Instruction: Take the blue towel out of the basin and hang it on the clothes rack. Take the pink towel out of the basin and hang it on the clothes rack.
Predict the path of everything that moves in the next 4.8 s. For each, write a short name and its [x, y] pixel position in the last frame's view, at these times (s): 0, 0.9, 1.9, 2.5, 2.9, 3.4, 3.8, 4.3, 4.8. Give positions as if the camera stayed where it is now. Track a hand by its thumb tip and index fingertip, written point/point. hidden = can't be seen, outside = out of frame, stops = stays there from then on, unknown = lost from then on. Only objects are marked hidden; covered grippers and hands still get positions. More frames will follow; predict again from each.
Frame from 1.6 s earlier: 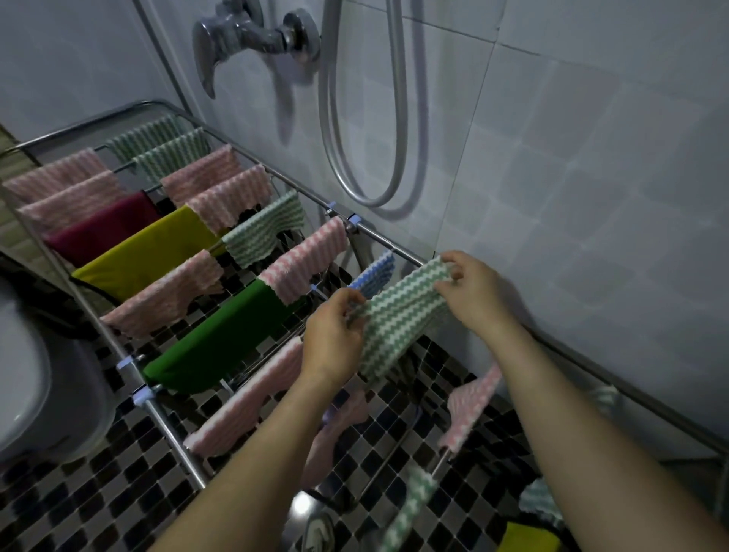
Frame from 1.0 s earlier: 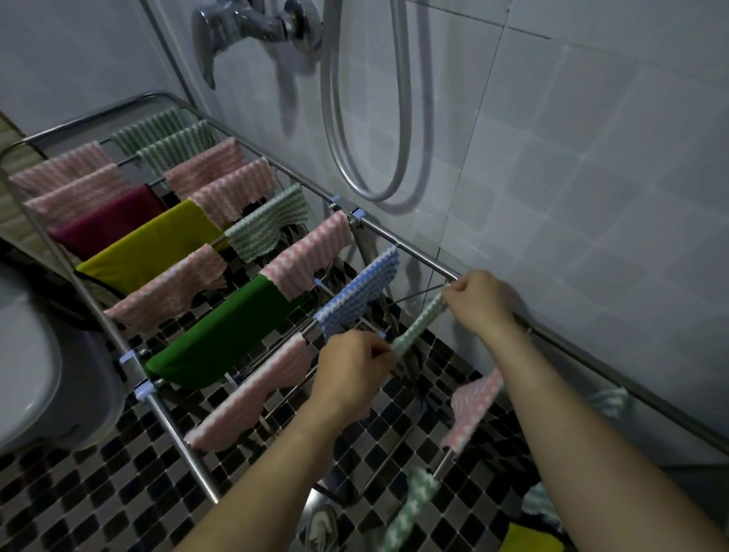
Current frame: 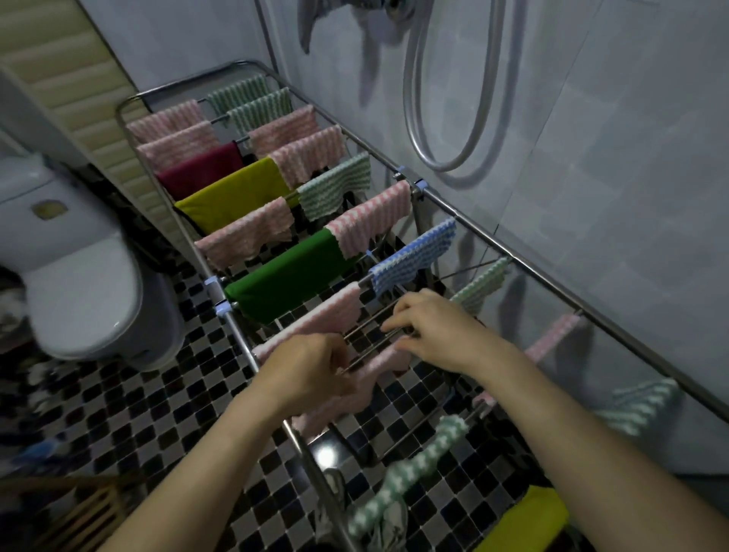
pink striped towel: [355, 387] [328, 410] hidden hidden hidden hidden hidden hidden [354, 394]
left hand: [359, 377]/[348, 365] [259, 416]/[273, 409] outside outside outside outside outside outside outside
right hand: [391, 340]/[378, 320] [332, 364]/[337, 357] outside outside outside outside outside unknown

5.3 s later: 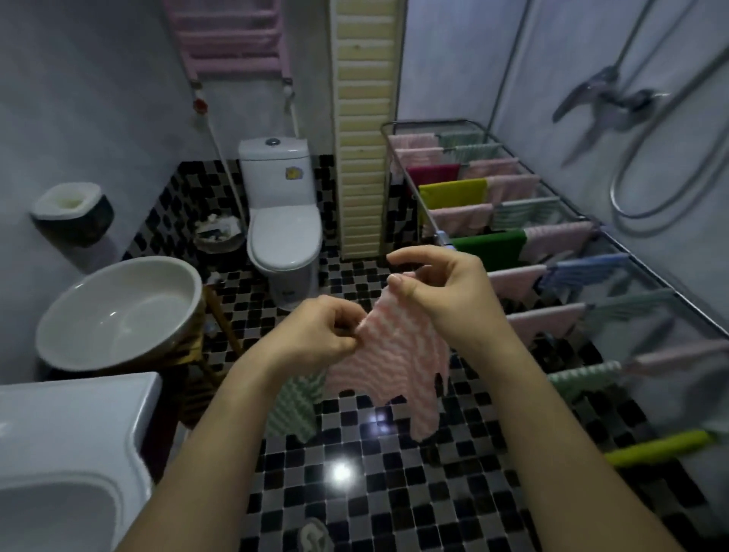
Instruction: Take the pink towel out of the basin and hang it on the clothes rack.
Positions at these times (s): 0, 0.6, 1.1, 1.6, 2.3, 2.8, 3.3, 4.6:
pink striped towel: [393, 353] [482, 397] [581, 429] [675, 484] outside [639, 549] [635, 543] [619, 544]
green and white striped towel: [296, 406] [443, 386] [534, 425] outside hidden hidden hidden outside
left hand: [364, 340]/[380, 337] [534, 336]/[526, 341] [634, 335]/[618, 371] [719, 466]/outside outside outside outside outside
right hand: [390, 277]/[386, 259] [508, 342]/[528, 307] [645, 406]/[646, 415] outside outside outside outside outside

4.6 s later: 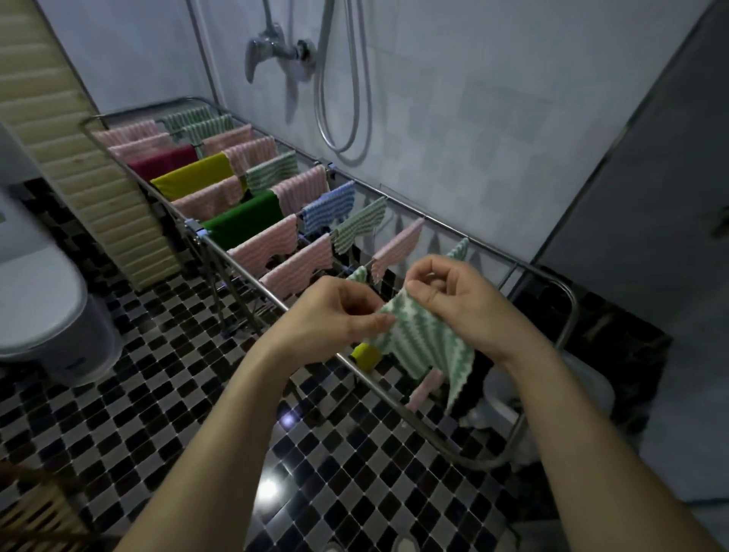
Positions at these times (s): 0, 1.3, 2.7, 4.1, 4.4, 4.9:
green and white striped towel: [427, 341] [501, 276] [506, 290] stops
left hand: [395, 315]/[392, 325] [467, 281]/[469, 273] [484, 295]/[480, 298] [452, 351]/[450, 345] [450, 353]/[449, 347] [442, 371]/[436, 364]
right hand: [400, 286]/[399, 289] [511, 252]/[519, 254] [522, 261]/[520, 258] [466, 346]/[479, 347] [468, 333]/[473, 332] [471, 326]/[462, 323]

